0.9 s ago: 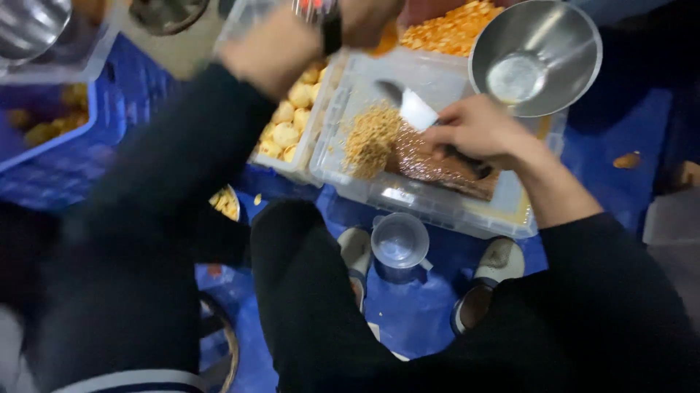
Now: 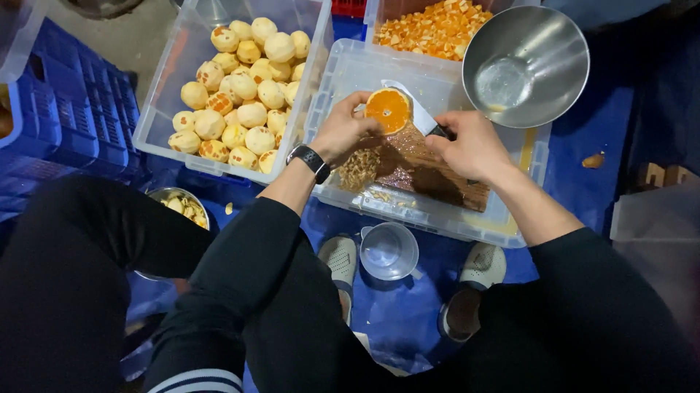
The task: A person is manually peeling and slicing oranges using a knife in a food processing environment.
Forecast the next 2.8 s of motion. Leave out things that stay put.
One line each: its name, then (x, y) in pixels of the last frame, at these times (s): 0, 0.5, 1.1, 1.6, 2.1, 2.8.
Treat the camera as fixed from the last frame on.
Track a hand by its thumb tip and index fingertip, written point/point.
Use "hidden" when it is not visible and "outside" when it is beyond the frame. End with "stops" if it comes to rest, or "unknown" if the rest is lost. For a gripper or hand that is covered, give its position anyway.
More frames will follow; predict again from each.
black-handled knife: (424, 119) (437, 132) (461, 119) (479, 108) (454, 124) (439, 128)
peeled orange half: (387, 110) (378, 125) (379, 61) (391, 89) (388, 108) (384, 105)
left hand: (380, 128)/(383, 101) (375, 133)/(374, 109) (370, 73)/(364, 60) (394, 79)/(394, 72) (391, 100)/(388, 86) (388, 95)/(382, 85)
right hand: (427, 136)/(433, 123) (442, 149)/(446, 129) (466, 135)/(471, 126) (496, 115)/(495, 121) (469, 127)/(472, 127) (446, 132)/(447, 142)

